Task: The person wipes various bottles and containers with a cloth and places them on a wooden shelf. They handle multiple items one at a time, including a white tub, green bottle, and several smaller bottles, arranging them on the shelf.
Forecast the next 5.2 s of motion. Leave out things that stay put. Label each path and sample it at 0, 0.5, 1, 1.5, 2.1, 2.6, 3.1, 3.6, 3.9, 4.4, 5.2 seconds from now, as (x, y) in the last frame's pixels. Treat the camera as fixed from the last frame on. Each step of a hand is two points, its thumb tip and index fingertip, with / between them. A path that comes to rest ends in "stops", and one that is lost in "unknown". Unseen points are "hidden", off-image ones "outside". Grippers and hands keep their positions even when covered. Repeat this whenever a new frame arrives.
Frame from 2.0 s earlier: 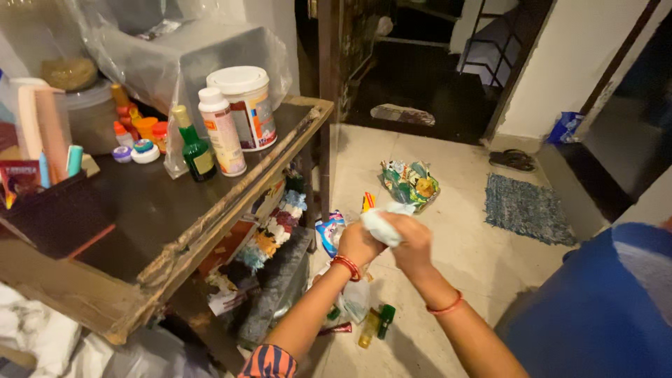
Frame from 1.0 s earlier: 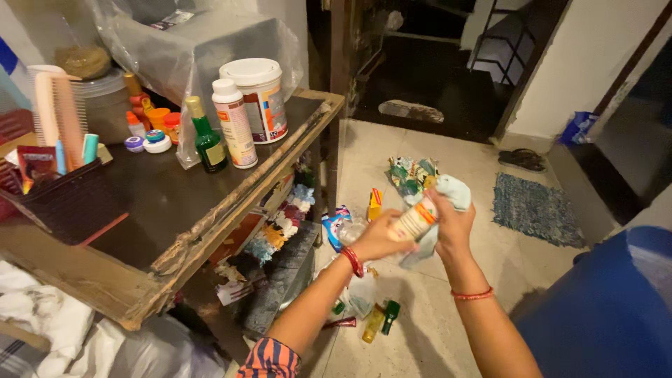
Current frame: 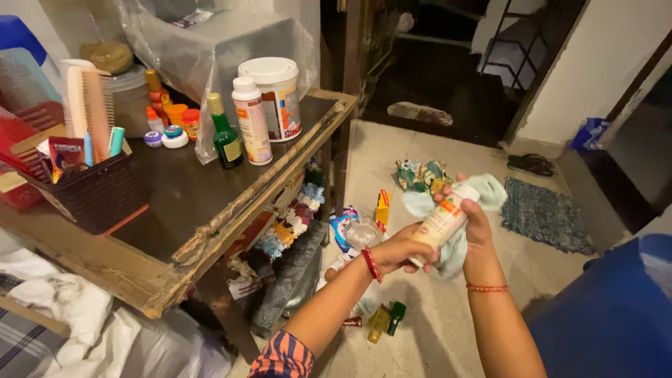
pale green cloth: (472, 210) (451, 215) (461, 205) (405, 233) (459, 212) (415, 243) (459, 216) (473, 217) (447, 218) (434, 222) (449, 234)
white-capped pink powder bottle: (442, 223) (439, 193) (432, 207) (373, 190) (422, 210) (361, 187) (409, 208) (440, 231) (271, 140) (217, 143) (217, 143)
small white cream jar: hidden hidden hidden hidden hidden hidden hidden hidden (314, 338) (314, 338) (366, 279)
left hand: (436, 254)/(443, 233) (426, 219)/(413, 195) (435, 223)/(419, 207) (358, 181)/(382, 185) (419, 210)/(423, 200) (352, 175)/(381, 178) (412, 203)/(413, 197) (442, 251)/(431, 220) (294, 161)/(253, 147) (228, 163)/(169, 125) (331, 322)/(330, 308)
right hand: (465, 203)/(458, 177) (436, 208)/(419, 201) (443, 197)/(460, 172) (413, 218)/(417, 193) (474, 193)/(453, 182) (404, 232)/(405, 215) (457, 195)/(461, 186) (470, 183)/(455, 181) (459, 185)/(450, 186) (438, 190)/(428, 189) (451, 204)/(443, 204)

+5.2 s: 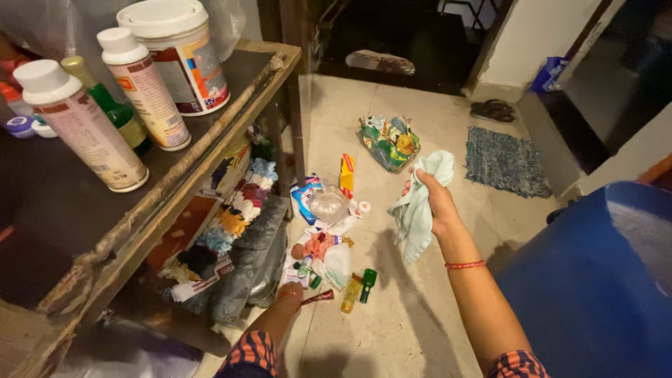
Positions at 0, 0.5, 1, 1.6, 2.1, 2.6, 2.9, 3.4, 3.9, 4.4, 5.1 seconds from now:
pale green cloth: (418, 205) (408, 200) (400, 193) (389, 222) (399, 228) (407, 197) (370, 217) (374, 214) (398, 201) (404, 201) (392, 203)
small white cream jar: (332, 263) (350, 237) hidden hidden (389, 212) (368, 195) (368, 197) (368, 200) (368, 203) (367, 190) (112, 174)
left hand: (305, 301)/(303, 286) (348, 247)/(353, 229) (398, 225)/(395, 213) (385, 215)/(384, 188) (397, 228)/(387, 198) (361, 189)/(374, 184) (363, 225)/(369, 182) (360, 216)/(366, 181) (363, 220)/(371, 189) (379, 211)/(370, 182) (138, 190)/(85, 172)
right hand: (419, 172)/(411, 172) (416, 172)/(405, 175) (423, 176)/(407, 178) (399, 205)/(390, 187) (397, 185)/(376, 200) (409, 188)/(401, 176) (370, 221)/(370, 185) (370, 212)/(364, 178) (391, 190)/(384, 168) (407, 177)/(392, 166) (394, 178)/(388, 177)

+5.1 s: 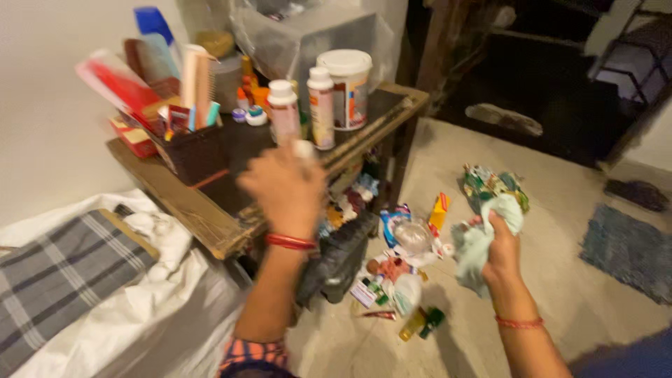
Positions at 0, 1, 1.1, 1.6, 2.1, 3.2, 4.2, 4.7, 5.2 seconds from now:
pale green cloth: (485, 236) (492, 261) (492, 260) (484, 238) (481, 222) (447, 230) (474, 242) (507, 223) (498, 221)
small white cream jar: (304, 152) (269, 177) stops
dark red henna cone: (380, 314) hidden hidden (458, 236) (462, 208) (412, 214) (407, 192) (403, 184) (266, 131)
left hand: (310, 167)/(289, 148) (395, 313)/(394, 310) (399, 306)/(398, 301) (460, 254)/(465, 242) (464, 219)/(457, 221) (431, 218)/(429, 213) (400, 194)/(400, 189) (385, 184)/(384, 177) (262, 131)/(244, 116)
right hand: (493, 214)/(486, 212) (499, 229)/(496, 223) (502, 236)/(494, 234) (479, 225)/(472, 227) (471, 209)/(467, 200) (429, 234)/(437, 217) (479, 230)/(475, 224) (498, 212)/(509, 194) (488, 209)/(500, 191)

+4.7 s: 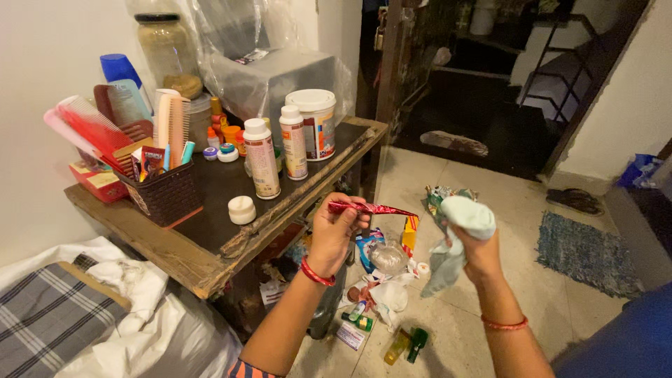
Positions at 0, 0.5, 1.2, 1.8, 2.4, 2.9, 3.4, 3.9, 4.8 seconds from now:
pale green cloth: (460, 233) (452, 232) (441, 240) (445, 242) (452, 225) (463, 260) (473, 265) (429, 248) (473, 249)
dark red henna cone: (368, 208) (240, 173) (166, 119) hidden hidden hidden hidden hidden (141, 159)
yellow face wash tube: (397, 345) (397, 345) (397, 345) (397, 345) (397, 345) (397, 345) (407, 320) (422, 251) (406, 233)
left hand: (352, 209)/(350, 203) (237, 173)/(220, 162) (181, 126)/(159, 108) (158, 132)/(137, 128) (284, 168)/(264, 147) (394, 315)/(393, 309) (403, 323)/(397, 320) (423, 256)/(420, 253) (399, 213)/(419, 218)
right hand: (451, 224)/(457, 207) (443, 223)/(450, 206) (429, 229)/(433, 212) (435, 229)/(438, 213) (442, 217)/(446, 202) (473, 237)/(467, 232) (476, 252)/(477, 242) (424, 260)/(427, 241) (492, 232)/(470, 233)

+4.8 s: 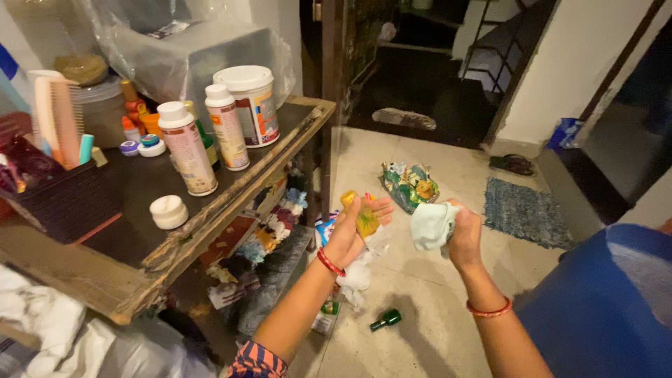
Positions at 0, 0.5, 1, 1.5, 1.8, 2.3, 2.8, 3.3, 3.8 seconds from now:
pale green cloth: (432, 225) (387, 227) (386, 241) (431, 233) (394, 243) (397, 256) (369, 210) (378, 223) (410, 236)
yellow face wash tube: (362, 215) (369, 203) (381, 219) (394, 236) (388, 228) (379, 215) (351, 194) (349, 199) (392, 201)
left hand: (355, 194)/(376, 198) (347, 190)/(377, 189) (398, 238)/(399, 223) (407, 247)/(405, 237) (397, 242)/(395, 224) (385, 226)/(360, 180) (341, 192)/(363, 189) (323, 183)/(347, 182) (378, 234)/(370, 187)
right hand: (448, 206)/(427, 209) (380, 248)/(373, 230) (397, 226)/(389, 208) (432, 229)/(427, 212) (396, 235)/(402, 227) (408, 214)/(399, 215) (371, 241)/(367, 226) (366, 250)/(376, 228) (407, 196)/(411, 195)

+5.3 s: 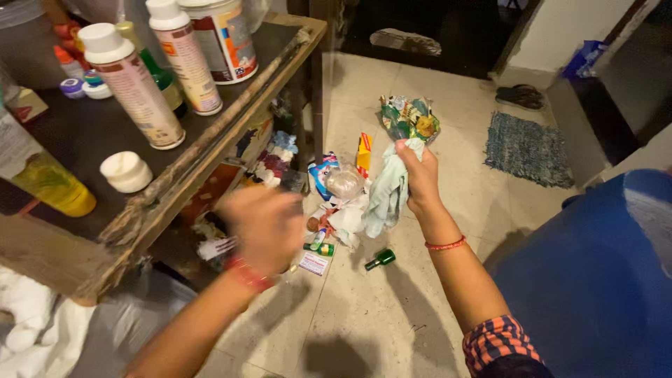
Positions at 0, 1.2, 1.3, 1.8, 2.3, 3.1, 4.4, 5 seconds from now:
pale green cloth: (391, 187) (375, 218) (374, 212) (417, 190) (436, 175) (439, 183) (370, 201) (369, 176)
small blue-capped white and green bottle: (319, 237) (375, 225) (378, 225) (397, 203) (410, 200) (401, 193) (364, 146) (333, 162)
left hand: (288, 213)/(281, 195) (368, 219)/(379, 231) (376, 219)/(381, 229) (384, 205)/(397, 212) (399, 217)/(401, 209) (391, 207)/(402, 208) (346, 121)/(368, 120) (317, 132)/(334, 136)
right hand: (400, 145)/(397, 146) (376, 218)/(377, 208) (385, 207)/(390, 204) (420, 178)/(415, 168) (426, 168)/(429, 173) (458, 159)/(439, 153) (378, 205)/(381, 169) (377, 171)/(372, 154)

